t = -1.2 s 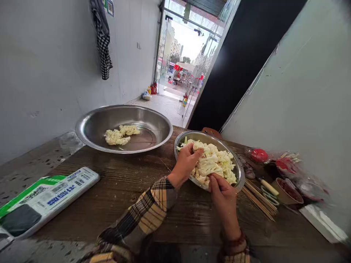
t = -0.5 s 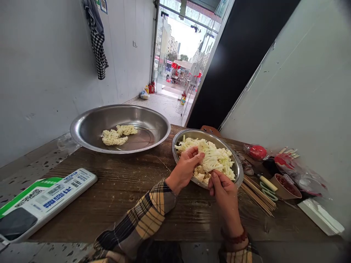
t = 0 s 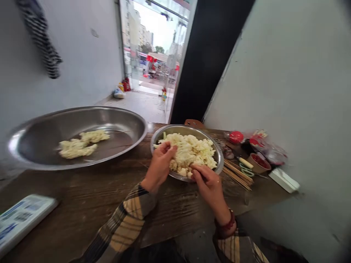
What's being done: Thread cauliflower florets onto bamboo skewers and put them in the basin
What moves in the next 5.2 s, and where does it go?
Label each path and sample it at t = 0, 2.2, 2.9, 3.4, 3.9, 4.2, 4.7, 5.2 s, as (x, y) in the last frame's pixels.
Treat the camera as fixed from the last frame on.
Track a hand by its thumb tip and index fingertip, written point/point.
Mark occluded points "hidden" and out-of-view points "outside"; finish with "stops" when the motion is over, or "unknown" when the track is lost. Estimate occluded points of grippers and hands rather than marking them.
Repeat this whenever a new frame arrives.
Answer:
green-handled scissors: (245, 169) (245, 211) (228, 197) (212, 185) (200, 163) (199, 158) (196, 156) (192, 157)
bamboo skewer threaded with cauliflower: (185, 157) (182, 160) (180, 160) (181, 159) (183, 165) (182, 164) (181, 161) (180, 161)
left hand: (180, 148)/(180, 143) (177, 149)/(176, 146) (176, 150)/(176, 148) (177, 151)/(176, 148) (176, 151)/(176, 149) (175, 151)/(175, 149) stops
right hand: (196, 172)/(191, 168) (254, 216)/(249, 208) unknown

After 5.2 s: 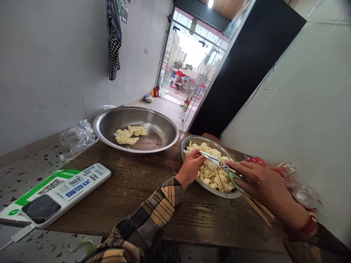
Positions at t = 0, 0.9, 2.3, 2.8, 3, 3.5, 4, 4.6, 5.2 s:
green-handled scissors: (224, 165) (229, 164) (230, 160) (229, 160) (220, 168) (227, 163) (226, 165) (226, 162) (235, 164)
right hand: (236, 175)/(227, 162) (240, 173)/(231, 161) (242, 169)/(233, 157) (240, 170)/(232, 158) (235, 175)/(224, 162) (237, 172)/(228, 160) (238, 174)/(228, 162) (238, 172)/(228, 160) (241, 173)/(234, 159)

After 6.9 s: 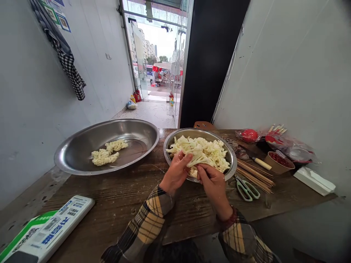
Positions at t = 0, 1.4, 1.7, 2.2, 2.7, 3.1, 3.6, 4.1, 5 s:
bamboo skewer threaded with cauliflower: (197, 158) (192, 161) (195, 161) (189, 159) (194, 160) (200, 156) (254, 160) (241, 164) (240, 164)
left hand: (191, 153)/(195, 147) (188, 152)/(188, 146) (191, 153)/(192, 147) (184, 147)/(185, 146) (188, 149)/(188, 146) (181, 141)/(186, 145) (180, 168)/(177, 168) (198, 147)/(199, 147) (205, 140)/(202, 141)
right hand: (200, 167)/(195, 172) (195, 171)/(191, 174) (197, 170)/(194, 178) (195, 171)/(190, 175) (198, 170)/(193, 175) (206, 169)/(201, 173) (258, 176)/(250, 179) (245, 179)/(237, 182) (245, 180)/(238, 185)

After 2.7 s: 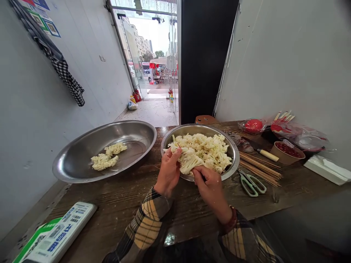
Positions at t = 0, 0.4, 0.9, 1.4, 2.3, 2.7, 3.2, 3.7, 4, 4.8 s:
bamboo skewer threaded with cauliflower: (190, 161) (196, 155) (255, 156) (241, 160) (241, 161) (213, 169) (232, 166) (239, 166) (241, 166) (221, 176)
small cauliflower floret: hidden hidden hidden hidden (202, 138) (199, 148) (179, 148) hidden hidden hidden
left hand: (183, 149)/(183, 146) (175, 141)/(181, 145) (174, 170)/(173, 170) (195, 145)/(197, 145) (201, 138)/(198, 139) (199, 148)/(194, 146) (182, 150)/(180, 149) (191, 160)/(197, 162) (202, 159)/(202, 160) (206, 155)/(205, 159)
right hand: (194, 171)/(190, 176) (203, 169)/(198, 174) (260, 174)/(252, 177) (246, 177)/(238, 180) (247, 178)/(239, 183) (222, 185)/(217, 189) (236, 183)/(232, 187) (242, 181)/(237, 182) (245, 181)/(241, 185) (231, 191)/(228, 198)

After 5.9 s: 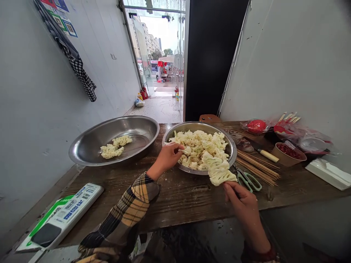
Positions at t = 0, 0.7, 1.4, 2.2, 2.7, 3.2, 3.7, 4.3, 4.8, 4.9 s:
bamboo skewer threaded with cauliflower: (219, 170) (221, 160) (226, 160) (225, 161) (230, 164) (229, 164) (211, 170) (214, 170) (217, 170) (217, 171)
cauliflower floret: hidden hidden hidden hidden hidden hidden (205, 148) (212, 151) (216, 152) (216, 152)
left hand: (182, 151)/(184, 150) (185, 154)/(188, 154) (188, 155)/(189, 154) (176, 143)/(175, 141) (177, 146)/(178, 148) (187, 154)/(187, 156) (203, 146)/(201, 146) (209, 147)/(209, 147) (210, 149)/(208, 151) (210, 149)/(207, 151)
right hand: (225, 185)/(221, 188) (227, 176)/(222, 178) (232, 174)/(231, 182) (230, 178)/(225, 180) (232, 179)/(228, 178) (231, 179)/(227, 179) (217, 184)/(213, 189) (220, 183)/(215, 186) (223, 185)/(218, 187) (223, 186)/(218, 186)

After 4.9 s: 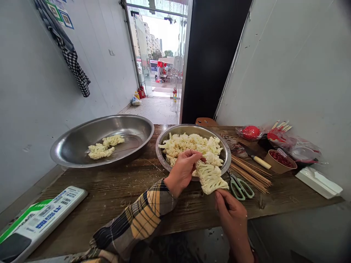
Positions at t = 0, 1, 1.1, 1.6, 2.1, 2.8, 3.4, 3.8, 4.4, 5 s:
bamboo skewer threaded with cauliflower: (211, 178) (211, 181) (211, 180) (212, 181) (213, 181) (214, 183) (216, 184) (216, 183) (207, 168) (205, 172)
cauliflower floret: (210, 159) (210, 160) (210, 160) (211, 160) (212, 160) (214, 160) (216, 162) (219, 164) (210, 153) (209, 157)
left hand: (204, 155)/(202, 157) (203, 160)/(201, 158) (203, 161)/(201, 158) (204, 161)/(202, 159) (206, 162)/(206, 160) (207, 162)/(206, 161) (208, 165)/(208, 165) (216, 167)/(214, 167) (210, 154)/(206, 153) (210, 156)/(202, 158)
right hand: (216, 194)/(211, 194) (216, 197)/(211, 198) (216, 197)/(211, 199) (217, 197)/(211, 200) (218, 198)/(212, 200) (218, 198)/(212, 201) (219, 199)/(214, 208) (218, 197)/(215, 205) (210, 184)/(205, 191) (206, 186)/(202, 196)

